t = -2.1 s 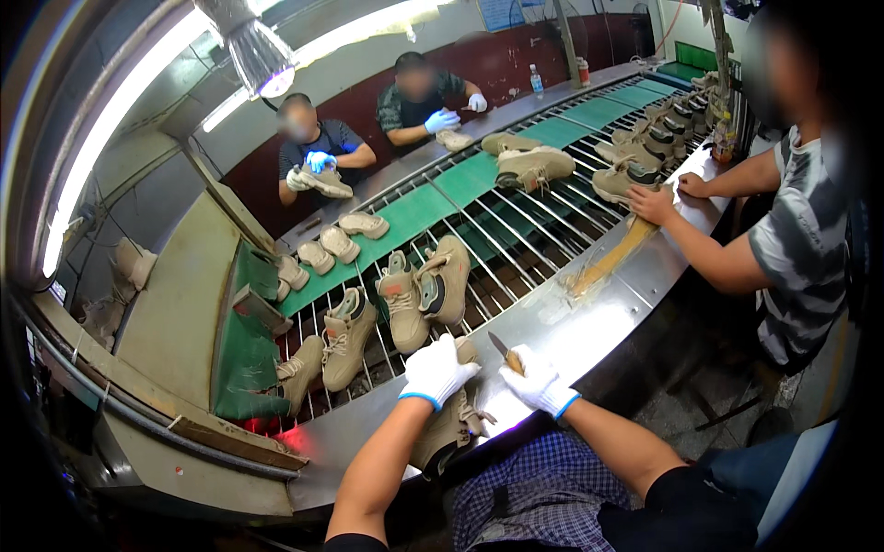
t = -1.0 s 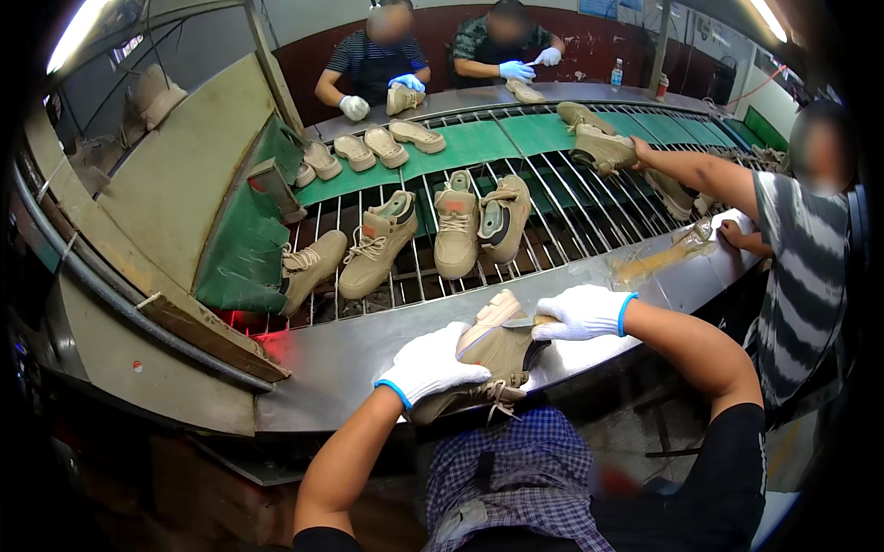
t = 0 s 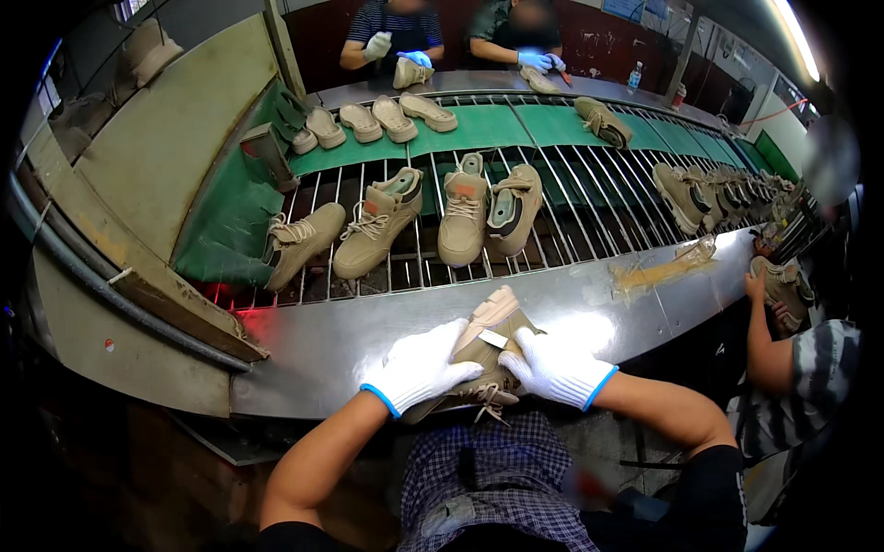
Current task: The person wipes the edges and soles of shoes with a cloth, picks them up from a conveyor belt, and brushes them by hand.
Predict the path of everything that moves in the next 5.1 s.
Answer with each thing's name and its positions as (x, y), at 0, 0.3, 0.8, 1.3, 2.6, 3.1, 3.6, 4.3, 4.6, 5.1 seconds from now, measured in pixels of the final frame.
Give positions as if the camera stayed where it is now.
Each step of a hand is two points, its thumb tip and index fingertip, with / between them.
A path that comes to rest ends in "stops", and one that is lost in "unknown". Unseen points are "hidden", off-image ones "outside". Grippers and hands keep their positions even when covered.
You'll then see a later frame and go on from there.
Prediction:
tan lace-up shoe with sole: (483, 356) (485, 356) (486, 348) (490, 351) (477, 366) (454, 369) (431, 444) (431, 442) (423, 430) (599, 210)
wooden-handled knife: (510, 346) (517, 342) (493, 361) (496, 367) (516, 372) (550, 347) (574, 326) stops
left hand: (479, 370)/(459, 324) (480, 363)/(466, 316) (476, 371)/(461, 309) (474, 378)/(462, 318) (462, 380)/(473, 337) (391, 402)/(365, 354) (410, 356)/(411, 349) (405, 356)/(412, 350) (389, 337)/(396, 331) (362, 352)/(359, 340)
right hand: (506, 358)/(528, 349) (514, 354)/(531, 345) (483, 364)/(480, 370) (484, 369)/(482, 375) (507, 375)/(507, 383) (528, 321)/(538, 292) (465, 434)/(468, 429) (462, 504)/(475, 446) (465, 470)/(447, 432) (625, 224)/(612, 221)

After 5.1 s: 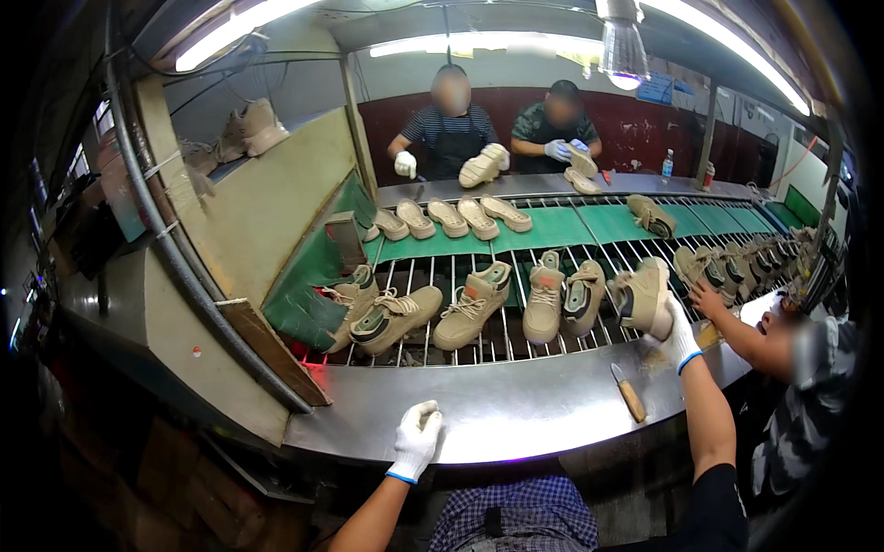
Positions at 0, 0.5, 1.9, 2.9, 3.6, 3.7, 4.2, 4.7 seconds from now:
tan lace-up shoe with sole: (645, 297) (636, 252) stops
tan lace-up shoe upper on a last: (471, 306) (471, 306) (471, 306) (471, 306) (476, 314) (486, 312) (509, 329) (524, 484)
beige rubber sole: (446, 218) (446, 218) (446, 218) (456, 299) (429, 403) (436, 399) (410, 385) (417, 395)
beige rubber sole: (389, 224) (389, 224) (390, 227) (392, 309) (334, 395) stops
left hand: (436, 415)/(433, 407) (439, 404)/(435, 396) (397, 251)/(393, 231) (421, 365)/(414, 350) (386, 450)/(370, 426) (436, 462)/(416, 425) (449, 461)/(409, 428) (518, 456)/(507, 420)
right hand: (667, 305)/(656, 305) (557, 341)/(560, 327) (447, 367)/(445, 369) (469, 331)/(470, 324) (479, 296)/(493, 271) (482, 298)/(497, 284) (534, 310)/(536, 322) (592, 452)/(575, 464)

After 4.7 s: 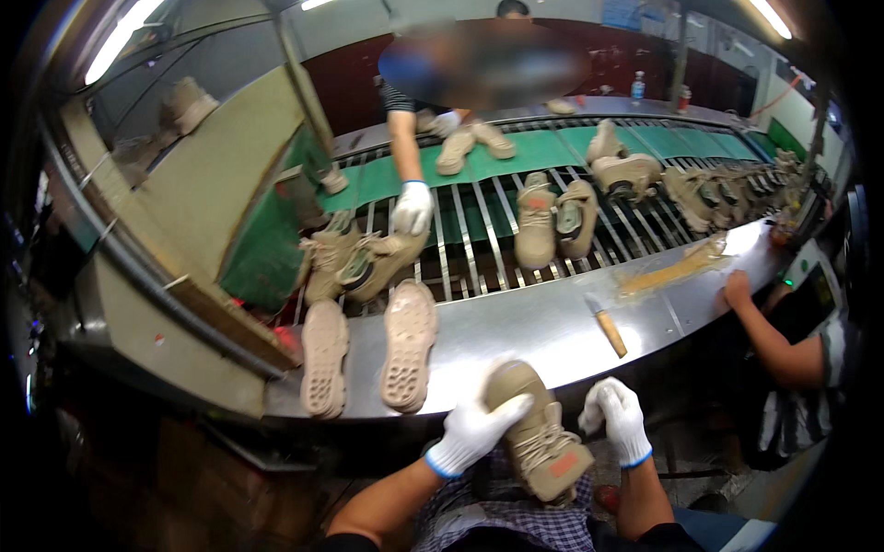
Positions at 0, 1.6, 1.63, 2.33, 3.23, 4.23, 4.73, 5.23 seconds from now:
tan lace-up shoe upper on a last: (536, 431) (534, 459) (532, 459) (536, 454) (464, 474) (468, 467) stops
beige rubber sole: (407, 345) (522, 397) (523, 397) (523, 390) (475, 415) (475, 404) stops
left hand: (526, 401)/(508, 361) (498, 405)/(513, 387) (498, 405)/(513, 388) (506, 401)/(520, 389) (425, 404)/(422, 387) (437, 388)/(443, 377) (435, 385)/(444, 382) (430, 382)/(439, 383)
right hand: (602, 388)/(586, 402) (553, 445)/(525, 453) (553, 444)/(525, 453) (555, 440)/(527, 448) (498, 461)/(502, 431) (503, 430)/(499, 395) (497, 436)/(477, 398) (498, 445)/(481, 408)

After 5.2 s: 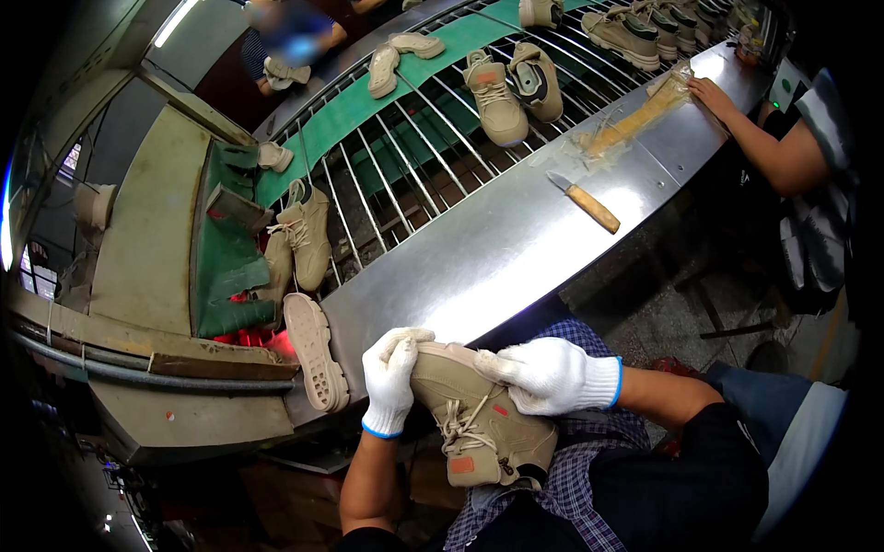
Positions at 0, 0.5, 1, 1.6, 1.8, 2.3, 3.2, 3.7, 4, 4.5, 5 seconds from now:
tan lace-up shoe upper on a last: (483, 420) (472, 412) (475, 415) (500, 391) (542, 372) (508, 403) (525, 398) (526, 404) (514, 398) (479, 415) (424, 394)
beige rubber sole: (463, 356) (462, 347) (476, 361) (498, 332) (506, 322) (470, 329) (494, 339) (502, 349) (487, 346) (469, 352) (449, 359)
left hand: (410, 341)/(426, 334) (411, 334)/(425, 327) (394, 339)/(414, 332) (415, 301)/(426, 285) (490, 378)/(469, 348) (471, 347)/(441, 327) (489, 379)/(484, 330) (492, 382)/(498, 330) (489, 390)/(472, 361) (448, 319)/(457, 317) (353, 358)/(399, 322)
right hand: (514, 382)/(475, 351) (492, 405)/(487, 393) (483, 351)/(471, 338) (451, 328)/(447, 292) (537, 275)/(517, 239) (485, 348)/(460, 292) (520, 349)/(501, 309) (529, 348)/(508, 307) (515, 349)/(489, 279) (456, 387)/(438, 287) (537, 418)/(490, 320)

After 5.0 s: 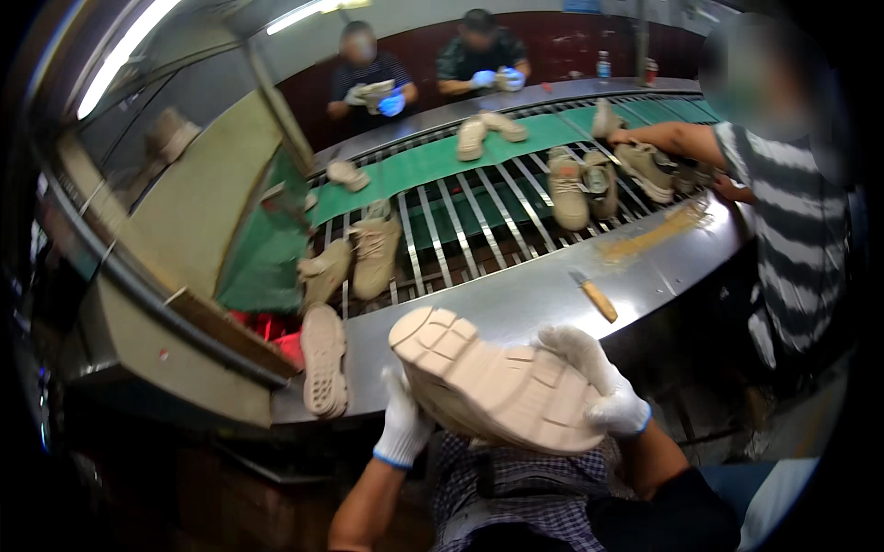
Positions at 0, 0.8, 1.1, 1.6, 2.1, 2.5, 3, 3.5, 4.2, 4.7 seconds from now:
wooden-handled knife: (595, 297) (595, 297) (595, 297) (595, 297) (595, 297) (595, 297) (595, 297) (589, 282) (471, 327) (568, 294)
tan lace-up shoe upper on a last: (463, 411) (516, 406) (513, 392) (510, 386) (509, 399) (515, 426) (434, 373) (470, 338) (472, 324) (469, 331)
beige rubber sole: (497, 382) (529, 476) (532, 440) (531, 419) (530, 430) (537, 453) (470, 349) (448, 316) (461, 290) (458, 287)
left hand: (393, 367)/(440, 352) (510, 416)/(498, 382) (526, 468)/(510, 431) (527, 446)/(500, 422) (525, 455)/(503, 424) (511, 473)/(490, 450) (392, 322)/(398, 316) (470, 384)/(436, 376) (474, 364)/(438, 312) (463, 351)/(446, 310)
right hand: (585, 428)/(552, 347) (531, 517)/(526, 474) (531, 466)/(538, 416) (534, 443)/(532, 392) (534, 452)/(532, 402) (545, 463)/(528, 399) (512, 322)/(503, 304) (589, 296)/(592, 281) (471, 339)/(486, 326) (559, 299)/(570, 289)

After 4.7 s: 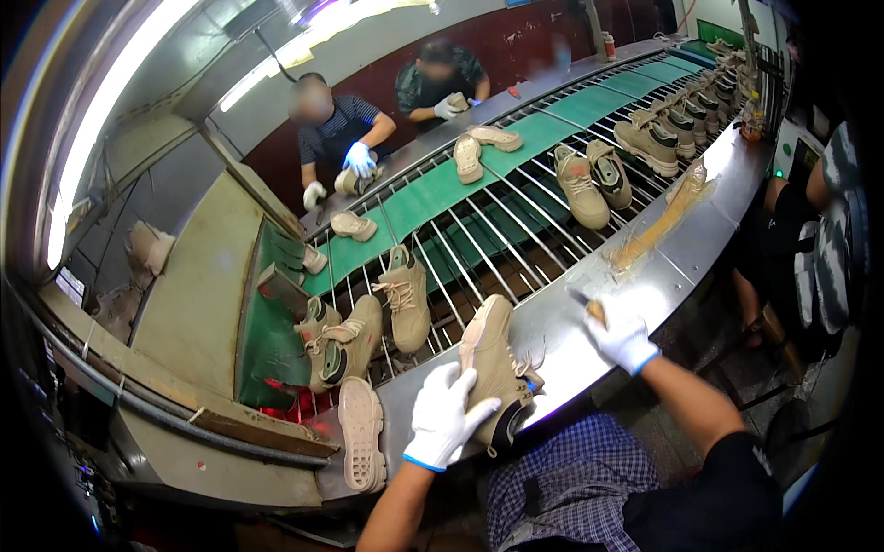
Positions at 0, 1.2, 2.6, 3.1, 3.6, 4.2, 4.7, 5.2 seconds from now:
wooden-handled knife: (594, 309) (532, 348) (524, 365) (590, 302) stops
tan lace-up shoe upper on a last: (500, 378) (510, 387) (502, 388) (502, 385) (439, 416) (445, 465) (507, 303) (545, 219)
beige rubber sole: (478, 335) (485, 358) (473, 367) (469, 373) (396, 427) (421, 480) (492, 328) (526, 234)
left hand: (499, 400)/(471, 362) (505, 399)/(474, 367) (485, 430)/(451, 391) (482, 439)/(459, 414) (403, 428)/(396, 385) (436, 478)/(458, 464) (480, 386)/(482, 364) (453, 320)/(415, 305)
right hand: (586, 316)/(595, 302) (531, 364)/(550, 344) (532, 374)/(546, 358) (515, 355)/(533, 337) (462, 444)/(455, 390) (489, 513)/(464, 482) (550, 296)/(532, 297) (548, 225)/(581, 214)

